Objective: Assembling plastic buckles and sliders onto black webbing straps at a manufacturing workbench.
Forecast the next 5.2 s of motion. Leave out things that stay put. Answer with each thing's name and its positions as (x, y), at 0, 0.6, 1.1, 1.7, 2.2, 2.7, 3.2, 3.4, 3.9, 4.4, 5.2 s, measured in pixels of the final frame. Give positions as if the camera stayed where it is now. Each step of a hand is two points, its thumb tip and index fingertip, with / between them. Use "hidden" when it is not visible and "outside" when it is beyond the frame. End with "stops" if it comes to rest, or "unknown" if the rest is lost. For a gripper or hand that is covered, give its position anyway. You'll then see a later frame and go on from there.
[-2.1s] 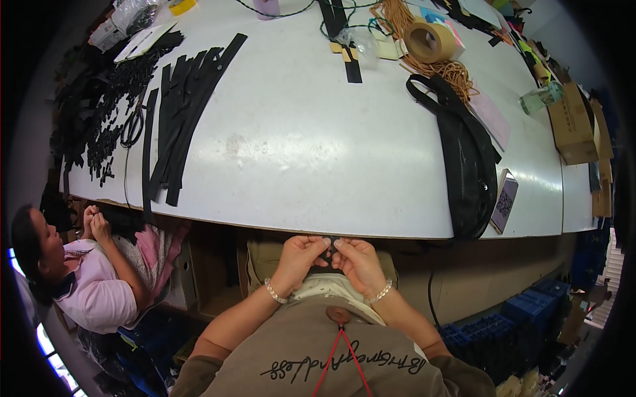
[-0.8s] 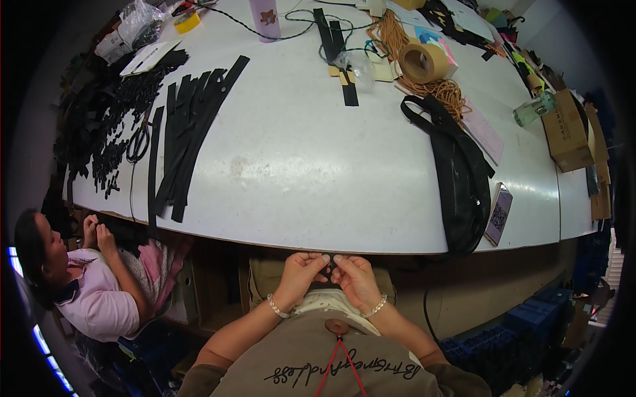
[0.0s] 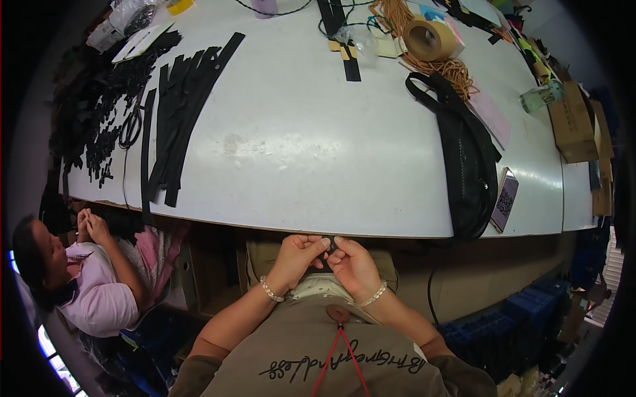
small black slider: (332, 243) (336, 260) (334, 254) (330, 264) (332, 267) (335, 275) (330, 251) (332, 243) stops
left hand: (327, 243)/(327, 244) (326, 267)/(326, 261) (327, 258)/(325, 253) (326, 264)/(321, 260) (328, 273)/(325, 263) (330, 278)/(328, 275) (326, 256)/(325, 252) (327, 243)/(328, 242) stops
right hand: (339, 238)/(340, 242) (343, 263)/(344, 258) (341, 255)/(341, 251) (339, 268)/(339, 263) (342, 271)/(343, 266) (342, 277)/(343, 274) (337, 252)/(335, 251) (340, 242)/(337, 242) stops

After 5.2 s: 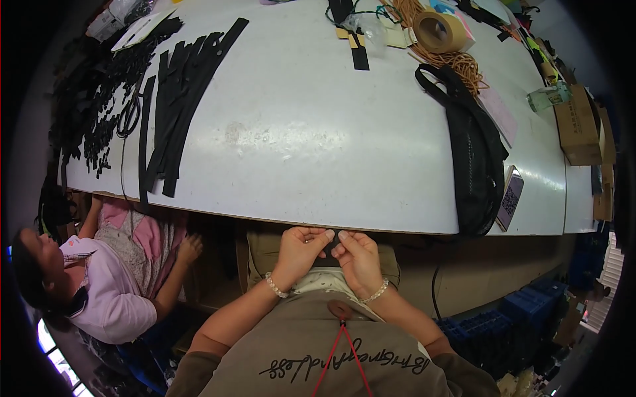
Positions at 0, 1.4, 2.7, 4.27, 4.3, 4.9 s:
black webbing strap: (330, 253) (340, 241) (342, 248) stops
small black slider: (335, 236) (342, 251) (344, 266) (341, 270) stops
left hand: (331, 235)/(331, 235) (337, 260)/(334, 252) (337, 266)/(336, 263) (331, 268)/(333, 265) (330, 269)/(332, 265) (335, 278)/(332, 270)
right hand: (344, 234)/(343, 235) (349, 257)/(348, 252) (347, 271)/(353, 260) (349, 272)/(350, 262) (348, 273)/(349, 264) (347, 277)/(348, 269)

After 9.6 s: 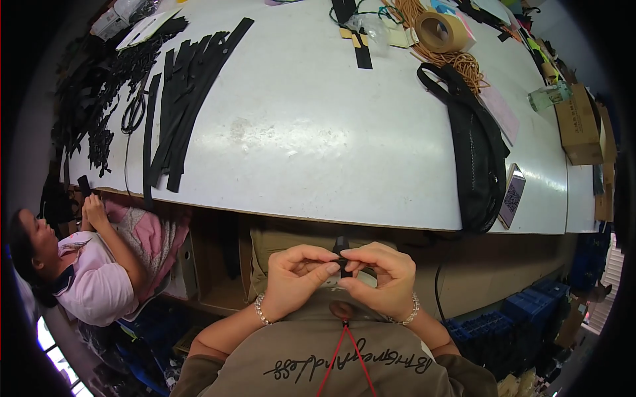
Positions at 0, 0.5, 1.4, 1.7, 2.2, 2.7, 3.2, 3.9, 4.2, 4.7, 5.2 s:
small black slider: (344, 267) (345, 270) (347, 273) (347, 274) (336, 246) (336, 250) (338, 243) (339, 241) (340, 249) (345, 265) (348, 270)
left hand: (332, 268)/(333, 256) (335, 275)/(335, 269) (337, 279)/(338, 272) (336, 279)/(337, 272) (326, 252)/(326, 244) (324, 245)/(329, 239) (330, 241)/(334, 241) (330, 240)/(331, 238) (333, 253)/(334, 242) (340, 268)/(336, 264) (342, 274)/(337, 271)
right hand: (347, 275)/(346, 255) (349, 275)/(351, 265) (348, 276)/(353, 267) (348, 276)/(352, 267) (347, 269)/(353, 253) (348, 252)/(346, 250) (344, 250)/(350, 252) (347, 249)/(345, 246) (348, 255)/(348, 249) (356, 262)/(355, 257) (357, 267)/(357, 264)

